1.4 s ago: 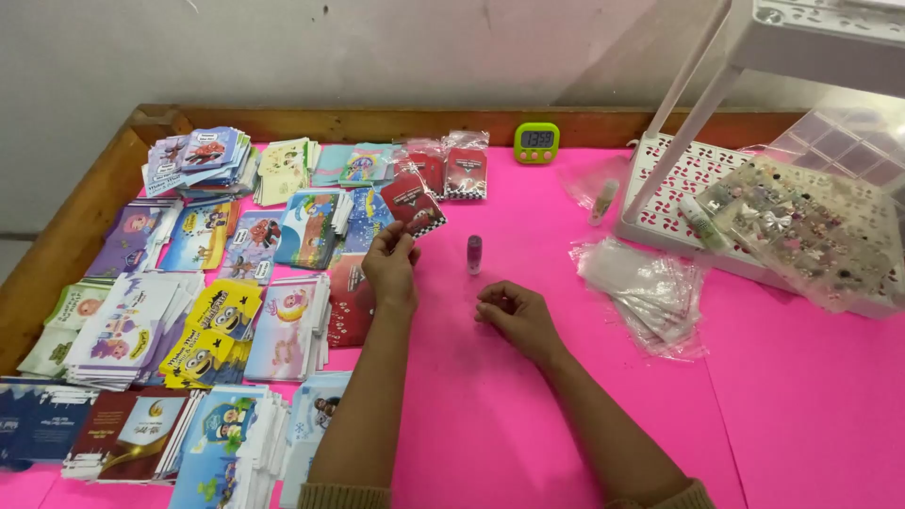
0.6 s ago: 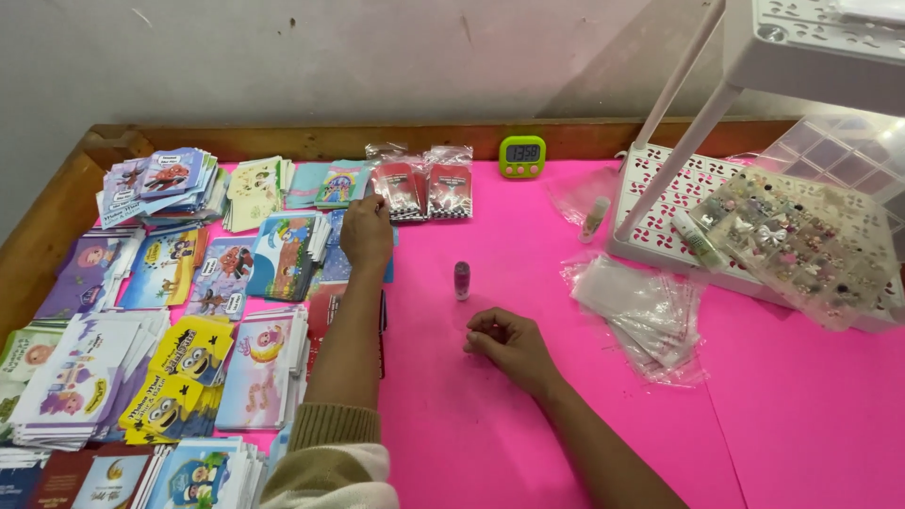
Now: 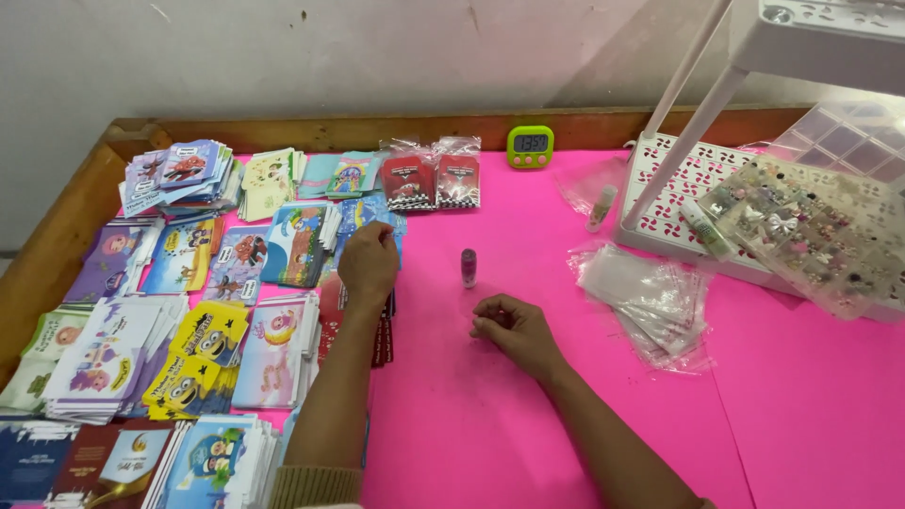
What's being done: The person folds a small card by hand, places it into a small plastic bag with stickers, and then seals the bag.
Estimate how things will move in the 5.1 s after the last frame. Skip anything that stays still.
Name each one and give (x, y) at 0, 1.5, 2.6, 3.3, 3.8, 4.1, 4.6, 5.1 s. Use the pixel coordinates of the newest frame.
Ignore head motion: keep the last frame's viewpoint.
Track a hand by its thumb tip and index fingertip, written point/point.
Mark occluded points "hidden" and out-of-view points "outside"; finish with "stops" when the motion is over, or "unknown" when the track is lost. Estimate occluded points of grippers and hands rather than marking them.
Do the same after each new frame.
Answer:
purple glue stick: (468, 267) (468, 267) (468, 267) (450, 253) (435, 273) (426, 271) (438, 275) (444, 278)
red printed card with white back: (344, 314) (366, 311) (458, 341) stops
left hand: (388, 239)/(391, 234) (399, 306)/(411, 301) (442, 311)/(436, 310) (455, 265)/(450, 254) (436, 279)/(426, 256) (433, 276)/(425, 251) (446, 282)/(442, 254) (449, 285)/(455, 255)
right hand: (473, 326)/(471, 316) (477, 319)/(475, 310) (496, 310)/(492, 287) (495, 312)/(483, 310) (475, 321)/(484, 308) stops

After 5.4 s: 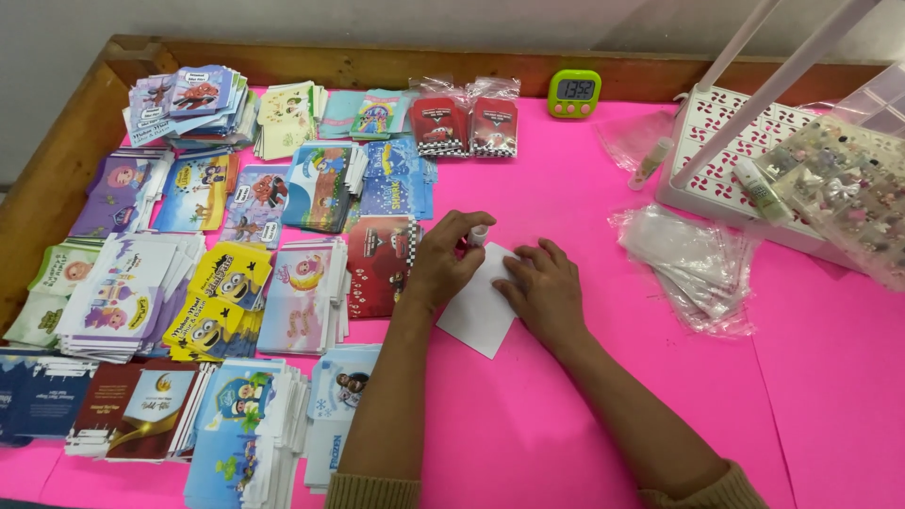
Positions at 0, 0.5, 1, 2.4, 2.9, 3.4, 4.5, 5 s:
purple glue stick: (475, 238) (468, 249) (454, 243) (503, 238) (494, 237) (470, 240) (451, 209) (450, 203)
left hand: (477, 245)/(492, 218) (467, 258)/(485, 246) (458, 253)/(465, 238) (504, 241)/(511, 213) (495, 243)/(507, 215) (470, 247)/(482, 220) (451, 223)/(437, 217) (454, 219)/(421, 177)
right hand: (499, 283)/(508, 261) (500, 283)/(509, 262) (501, 282)/(502, 275) (487, 304)/(484, 299) (490, 302)/(486, 299) (490, 301)/(487, 300) (487, 302)/(485, 298) (484, 301)/(484, 259)

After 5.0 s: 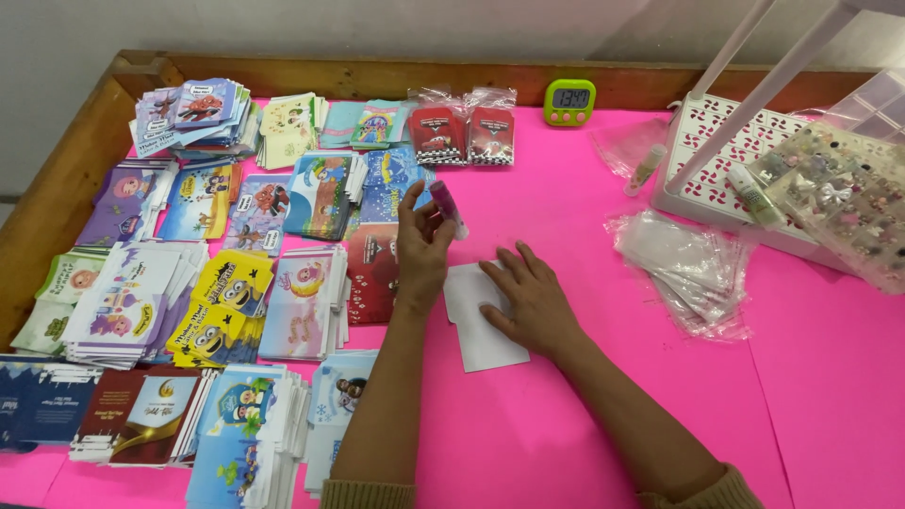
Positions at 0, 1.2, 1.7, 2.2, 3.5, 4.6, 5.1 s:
purple glue stick: (448, 209) (465, 219) stops
red printed card with white back: (485, 315) (486, 322) (486, 320) (486, 322) (486, 323) (486, 324) (466, 319)
left hand: (453, 224)/(420, 183) (455, 231)/(451, 205) (490, 269)/(492, 268) (490, 273)/(486, 278) (479, 268)/(488, 262) (466, 264)/(481, 269) (465, 271)/(482, 262)
right hand: (483, 306)/(482, 264) (512, 274)/(503, 265) (516, 276)/(512, 271) (511, 277)/(507, 278) (515, 280)/(506, 280) (526, 287)/(521, 284) (511, 291)/(505, 287)

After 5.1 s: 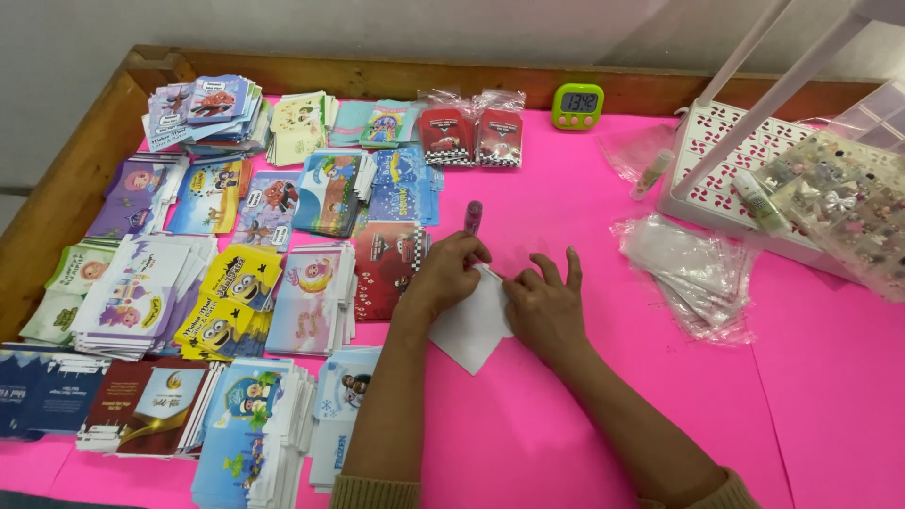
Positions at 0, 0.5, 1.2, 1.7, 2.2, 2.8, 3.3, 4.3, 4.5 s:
left hand: (471, 270)/(488, 262) (479, 275)/(490, 261) (487, 276)/(498, 269) (484, 282)/(494, 273) (481, 277)/(487, 267) (482, 271)/(491, 250) (483, 278)/(480, 267) (461, 283)/(463, 269) (456, 282)/(462, 268)
right hand: (516, 291)/(510, 287) (504, 297)/(505, 281) (516, 292)/(508, 273) (516, 294)/(497, 270) (514, 292)/(495, 277) (509, 289)/(492, 276) (511, 291)/(493, 276) (510, 289)/(486, 276) (509, 288)/(485, 276)

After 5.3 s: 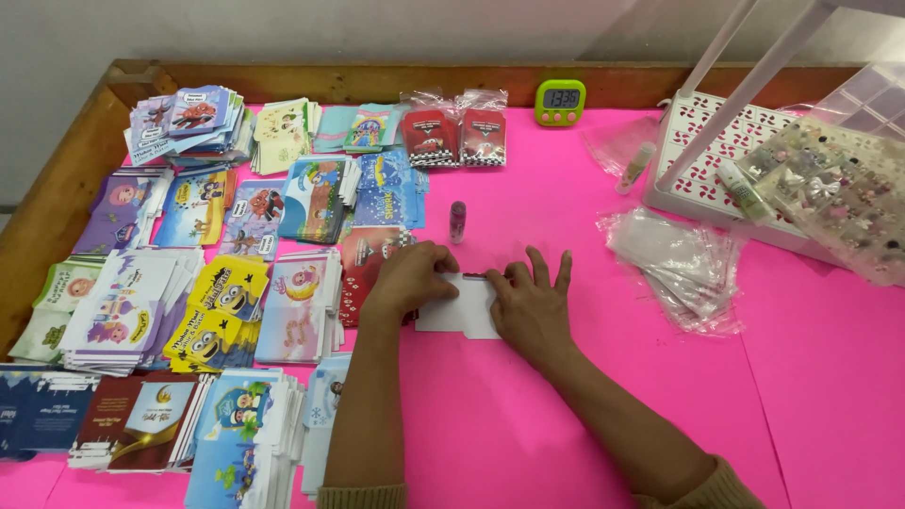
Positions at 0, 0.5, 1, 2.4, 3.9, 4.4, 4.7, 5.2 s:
left hand: (450, 295)/(455, 272) (451, 295)/(454, 270) (452, 295)/(454, 270) (453, 289)/(453, 268) (447, 286)/(447, 263) (451, 279)/(446, 259) (448, 277)/(445, 260) (447, 266)/(449, 263)
right hand: (506, 297)/(492, 276) (507, 296)/(492, 276) (506, 296)/(490, 273) (503, 298)/(491, 271) (497, 297)/(484, 285) (484, 307)/(481, 301) stops

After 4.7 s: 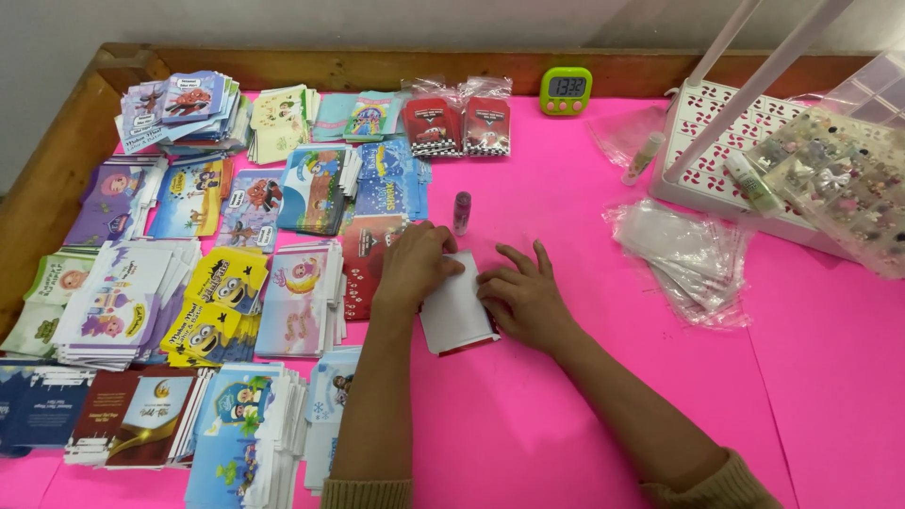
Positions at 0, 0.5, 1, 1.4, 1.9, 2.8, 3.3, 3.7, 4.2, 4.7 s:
red printed card with white back: (457, 303) (459, 302) (464, 291) (469, 287) (483, 279) (480, 291) stops
left hand: (455, 270)/(451, 252) (453, 258)/(455, 255) (456, 255)/(453, 242) (471, 258)/(471, 251) (465, 281)/(476, 247) (460, 281)/(467, 270) (469, 297)/(473, 298) (473, 303)/(473, 304) (482, 319)/(473, 317) (488, 317)/(487, 317)
right hand: (488, 298)/(483, 296) (485, 295)/(482, 289) (492, 288)/(492, 281) (499, 282)/(501, 276) (505, 320)/(509, 269) (501, 309)/(510, 290) (509, 311)/(519, 291) (505, 314)/(505, 306) (505, 313)/(506, 305) (507, 304)/(509, 298)

